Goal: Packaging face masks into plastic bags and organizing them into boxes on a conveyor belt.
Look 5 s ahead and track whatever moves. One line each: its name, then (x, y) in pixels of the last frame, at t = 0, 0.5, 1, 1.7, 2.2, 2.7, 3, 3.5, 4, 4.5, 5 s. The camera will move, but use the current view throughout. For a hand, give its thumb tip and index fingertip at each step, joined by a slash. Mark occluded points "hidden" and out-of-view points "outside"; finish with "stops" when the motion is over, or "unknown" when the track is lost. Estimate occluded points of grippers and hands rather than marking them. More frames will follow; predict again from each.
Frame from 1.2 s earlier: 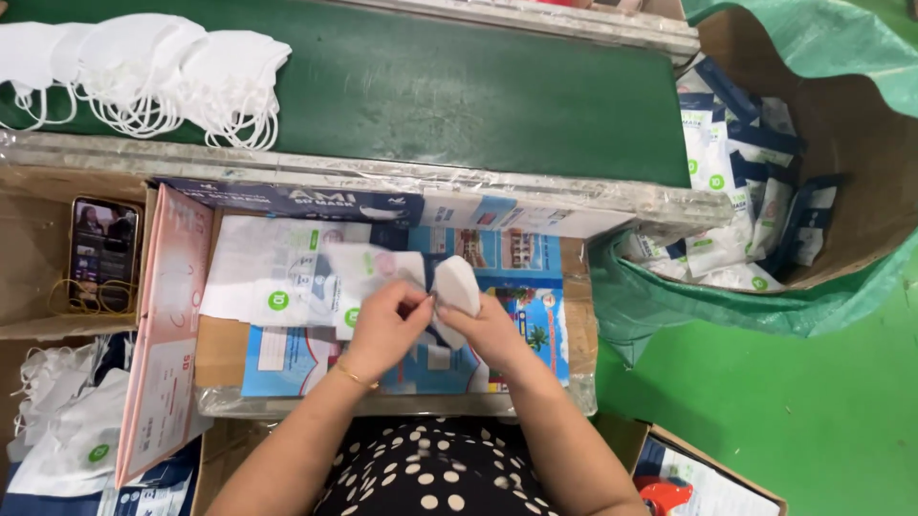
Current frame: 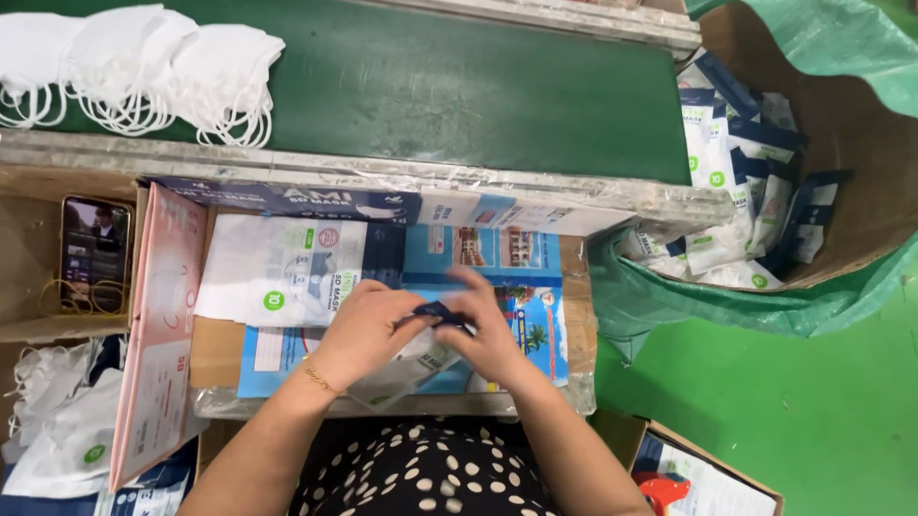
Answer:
white and navy plastic mask bag: (409, 358) (509, 212) (760, 102) stops
stack of white face masks: (225, 76) (225, 76) (357, 103) (458, 306) (463, 321) (564, 306) (422, 399) (458, 294) hidden hidden hidden
white and navy plastic mask bag: (318, 272) (318, 272) (318, 272) (318, 272) (318, 272) (317, 274) (315, 269) (363, 280) (395, 346) stops
left hand: (427, 321)/(429, 313) (361, 196)/(351, 166) (343, 140)/(347, 118) (434, 326)/(453, 265) (437, 318)/(461, 276) (382, 284)/(376, 262) (389, 273)/(379, 276) (424, 300)/(415, 302) (430, 301)/(425, 297) (423, 302)/(421, 292) (434, 317)/(430, 304)
right hand: (437, 331)/(444, 302) (541, 261)/(535, 259) (525, 290)/(525, 266) (452, 322)/(458, 282) (449, 323)/(464, 284) (518, 296)/(510, 290) (446, 362)/(440, 346) (450, 293)/(446, 286) (443, 348)/(443, 343) (437, 337)/(444, 310) (443, 325)/(442, 306)

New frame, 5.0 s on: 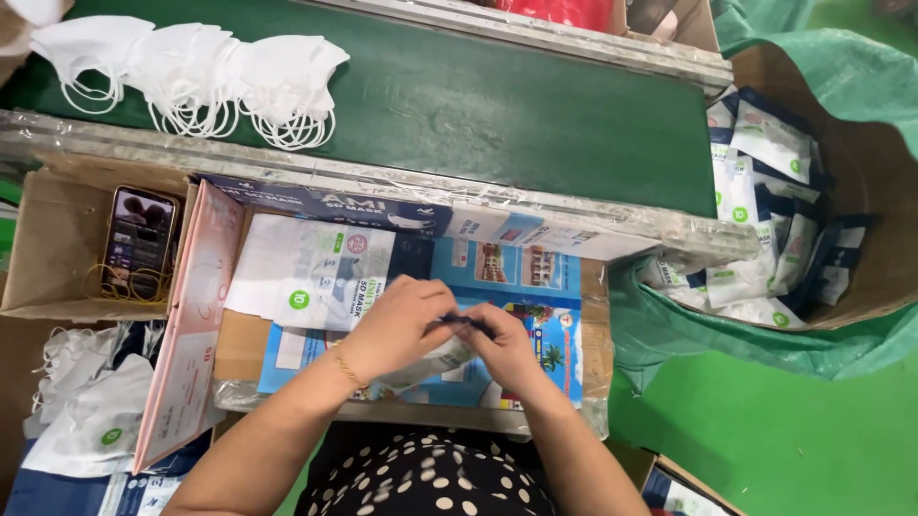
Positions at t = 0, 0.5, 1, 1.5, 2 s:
white and navy plastic mask bag: (425, 355) (608, 199) (754, 150) stops
stack of white face masks: (287, 83) (287, 83) (489, 232) (489, 315) (487, 316)
left hand: (451, 328)/(447, 315) (366, 151)/(334, 87) (442, 256)/(456, 228) (459, 332)/(475, 279) (461, 330)/(481, 285)
right hand: (457, 336)/(457, 317) (587, 278)/(572, 274) (517, 302)/(553, 248) (472, 340)/(490, 301) (478, 343)/(495, 304)

